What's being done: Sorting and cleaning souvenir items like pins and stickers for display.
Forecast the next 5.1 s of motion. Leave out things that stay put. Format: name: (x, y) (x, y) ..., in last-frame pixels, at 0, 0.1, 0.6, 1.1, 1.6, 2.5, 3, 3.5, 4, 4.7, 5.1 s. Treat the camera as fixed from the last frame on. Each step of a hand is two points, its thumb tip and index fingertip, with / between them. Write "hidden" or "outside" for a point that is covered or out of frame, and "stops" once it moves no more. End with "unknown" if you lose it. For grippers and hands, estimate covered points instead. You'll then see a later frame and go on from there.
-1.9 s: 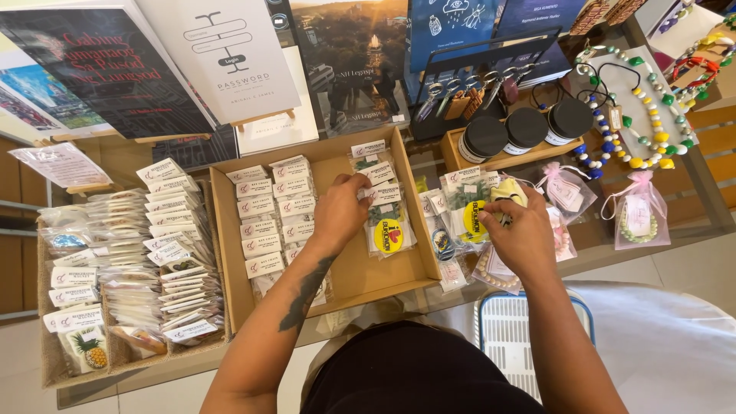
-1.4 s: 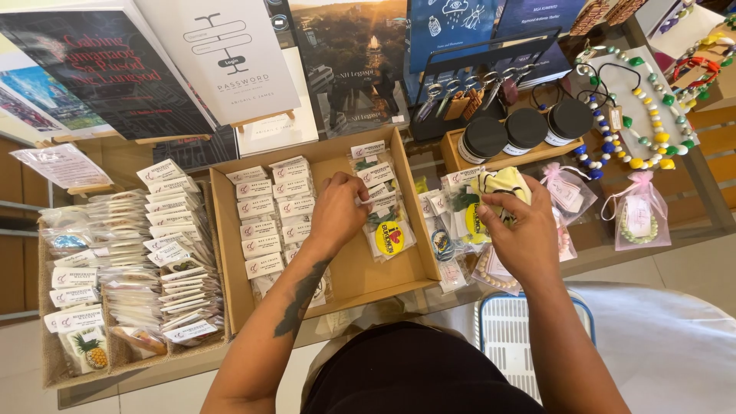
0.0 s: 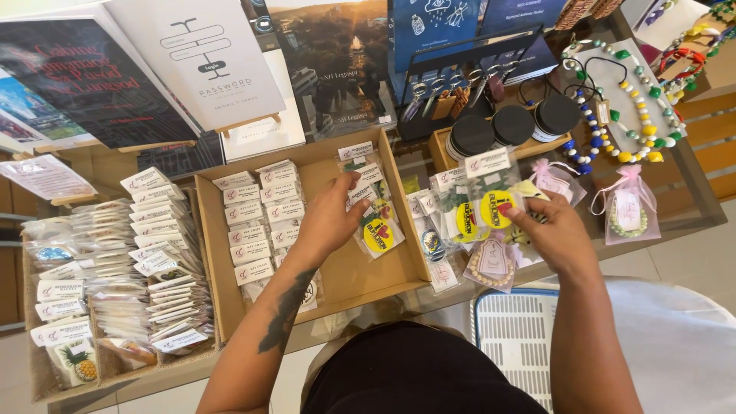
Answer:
yellow cloth with dark stripes: (528, 205) (523, 201) (515, 196) (490, 181) (489, 186) (527, 194) (524, 181) (451, 201) (459, 197) (540, 226) (528, 191)
packaged yellow oval souvenir: (495, 193) (486, 199) (481, 204) hidden hidden hidden hidden hidden hidden (488, 206) hidden
packaged yellow oval souvenir: (374, 224) (375, 224) (375, 223) (366, 202) (444, 198) (492, 206) (497, 198) (497, 198) (497, 198) (497, 198) hidden
packaged yellow oval souvenir: (369, 181) (369, 181) (369, 181) (369, 181) (372, 189) (376, 202) (376, 201) (371, 196) (422, 183) (516, 197) (491, 201)
left hand: (367, 202)/(356, 177) (361, 206)/(349, 179) (353, 212)/(348, 198) (354, 187)/(347, 178) (409, 185)/(406, 161) (366, 210)/(347, 171) (353, 192)/(341, 178) (355, 181)/(357, 176) (395, 169)/(402, 164) (427, 198)/(426, 179) (395, 194)/(393, 180)
right hand: (509, 212)/(513, 207) (498, 214)/(512, 213) (491, 215)/(501, 204) (469, 208)/(472, 192) (462, 217)/(459, 203) (498, 214)/(511, 206) (506, 199)/(509, 189) (443, 220)/(440, 206) (437, 220)/(440, 201) (522, 213)/(527, 213) (500, 210)/(512, 208)

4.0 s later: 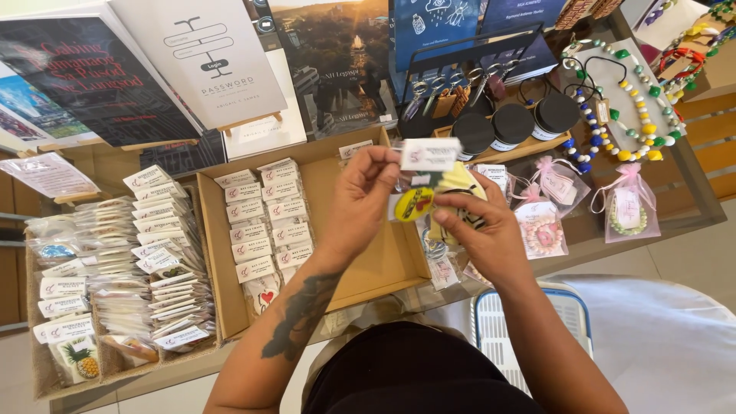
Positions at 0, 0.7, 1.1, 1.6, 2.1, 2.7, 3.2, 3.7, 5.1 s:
yellow cloth with dark stripes: (458, 195) (538, 225) (527, 191) (536, 184) (472, 198) (459, 203) (434, 207) (339, 257) (320, 232)
packaged yellow oval souvenir: (421, 182) (513, 197) (488, 201) (497, 195) stops
packaged yellow oval souvenir: (355, 155) (355, 155) (355, 155) (377, 176) (378, 177) (382, 184) (337, 191) (252, 227) (159, 251)
left hand: (394, 168)/(401, 162) (426, 197)/(425, 178) (395, 193)/(392, 179) (373, 175)/(345, 161) (354, 165)/(349, 164) (372, 181)/(349, 145) (335, 182)/(333, 166) (297, 200)/(292, 185) (252, 208)/(241, 198)
right hand: (436, 219)/(439, 199) (521, 212)/(526, 212) (499, 209)/(510, 208) (513, 200)/(521, 194) (457, 221)/(459, 209) (452, 222)/(452, 210) (443, 204)/(446, 172) (358, 255)/(332, 231) (333, 250)/(311, 241)

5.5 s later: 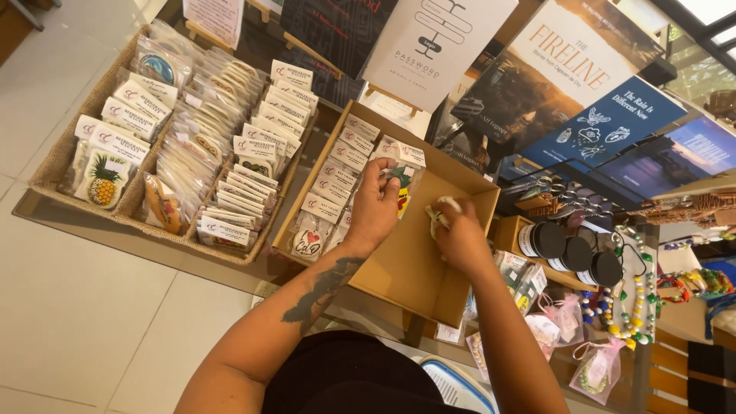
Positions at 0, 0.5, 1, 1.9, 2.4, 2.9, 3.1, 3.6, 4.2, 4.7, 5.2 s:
yellow cloth with dark stripes: (443, 214) (440, 213) (449, 245) (516, 242) (512, 257) (510, 258) (510, 258) (510, 256) (510, 246) (522, 247) (632, 313)
packaged yellow oval souvenir: (403, 182) (412, 186) (430, 205) (467, 209) (472, 208) (467, 217) (463, 219) (459, 222) (456, 217) (461, 215) (477, 219)
left hand: (396, 180)/(393, 165) (407, 185)/(413, 171) (424, 201)/(433, 186) (465, 203)/(468, 198) (469, 201)/(468, 192) (468, 203)/(463, 194) (458, 205)/(457, 195) (455, 206)/(451, 190) (450, 205)/(443, 183) (457, 202)/(449, 179) (548, 272)/(552, 262)
right hand: (435, 230)/(430, 211) (434, 238)/(425, 207) (441, 214)/(438, 210) (519, 241)/(525, 231) (497, 264)/(505, 252) (488, 269)/(499, 255) (488, 269)/(499, 255) (488, 269)/(498, 254) (493, 264)/(498, 244) (512, 261)/(527, 239) (677, 332)/(659, 302)

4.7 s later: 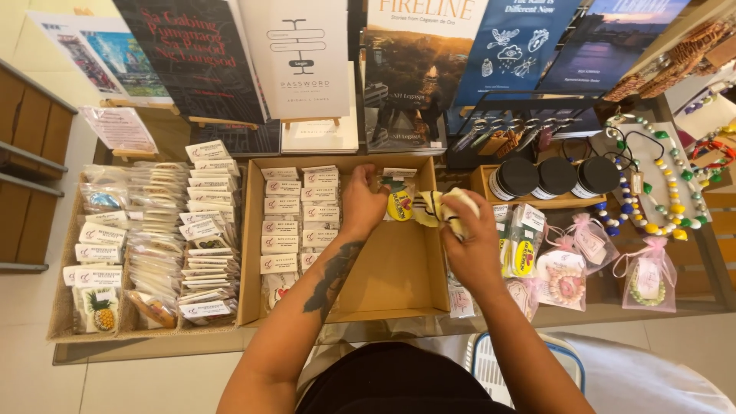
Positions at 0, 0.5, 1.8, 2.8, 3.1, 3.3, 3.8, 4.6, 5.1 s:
yellow cloth with dark stripes: (445, 208) (587, 226) (568, 263) (464, 239) (433, 255) stops
packaged yellow oval souvenir: (526, 244) (526, 244) (529, 233) (396, 175) (399, 200) (404, 205) stops
packaged yellow oval souvenir: (400, 195) (430, 180) stops
left hand: (387, 186)/(371, 168) (488, 220)/(490, 207) (525, 219)/(524, 224) (388, 178)/(391, 161) (394, 202)/(393, 195) (399, 207)/(400, 195) (397, 209)/(391, 193) (407, 225)/(407, 193) (393, 181)/(376, 172)
right hand: (443, 226)/(444, 200) (638, 227)/(611, 203) (601, 247)/(575, 231) (455, 254)/(460, 229) (428, 270)/(427, 245) stops

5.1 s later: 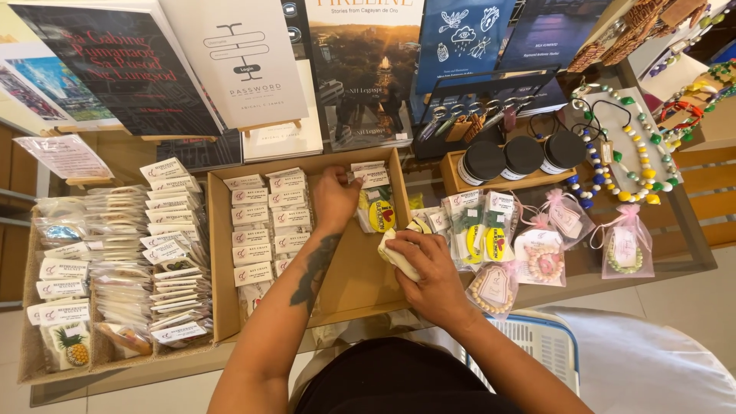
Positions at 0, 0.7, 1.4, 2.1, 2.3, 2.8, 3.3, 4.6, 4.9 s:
yellow cloth with dark stripes: (399, 253) (399, 252) (398, 253) (401, 252) (412, 249) (440, 243) (553, 228) (541, 232) (531, 226)
packaged yellow oval souvenir: (496, 231) (496, 231) (496, 231) (496, 231) (496, 231) (496, 231) (496, 231) (489, 202) (472, 196)
packaged yellow oval souvenir: (496, 231) (496, 231) (496, 231) (496, 231) (496, 231) (496, 231) (496, 231) (489, 202) (474, 198)
packaged yellow oval souvenir: (377, 204) (375, 201) (375, 201) (375, 201) (376, 201) (379, 199) (396, 196) stops
left hand: (360, 181)/(342, 173) (358, 177)/(352, 173) (358, 176)/(352, 173) (359, 187)/(342, 166) (363, 204)/(342, 171) (369, 226)/(356, 180) (463, 224)/(465, 200) (478, 188)/(475, 190) (455, 183)/(451, 173)
right hand: (399, 269)/(389, 243) (398, 270)/(388, 244) (398, 270)/(386, 245) (401, 270)/(390, 244) (407, 262)/(405, 238) (436, 253)/(440, 229) (565, 220)/(573, 204) (553, 223)/(560, 206) (533, 217)/(542, 196)

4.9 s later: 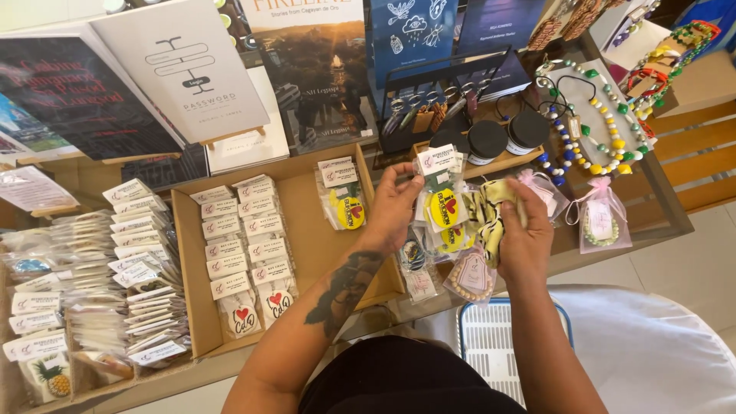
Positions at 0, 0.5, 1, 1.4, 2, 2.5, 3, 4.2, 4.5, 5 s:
yellow cloth with dark stripes: (498, 214) (478, 235) (479, 242) (497, 244) (506, 201) (442, 209) (434, 217) (509, 213) (491, 238) (484, 223)
packaged yellow oval souvenir: (440, 190) (438, 198) (434, 206) (405, 186) (406, 197) (343, 177) (352, 210) (353, 218) stops
packaged yellow oval souvenir: (443, 192) (440, 200) (442, 209) (464, 205) (461, 228) (461, 228) (461, 228) (461, 228) (465, 228) (458, 214)
left hand: (422, 179)/(418, 170) (423, 198)/(418, 173) (429, 207)/(433, 186) (403, 189)/(402, 178) (394, 194)/(401, 184) (333, 178)/(339, 164) (344, 208)/(342, 209) (430, 220)/(431, 207) (450, 227)/(442, 230) (453, 210)/(450, 211)
right hand: (499, 205)/(505, 183) (459, 218)/(461, 218) (455, 226)/(459, 221) (476, 220)/(478, 218) (494, 201)/(511, 176) (434, 208)/(441, 183) (427, 216)/(432, 191) (503, 203)/(516, 189) (485, 230)/(491, 222) (473, 226)/(483, 207)

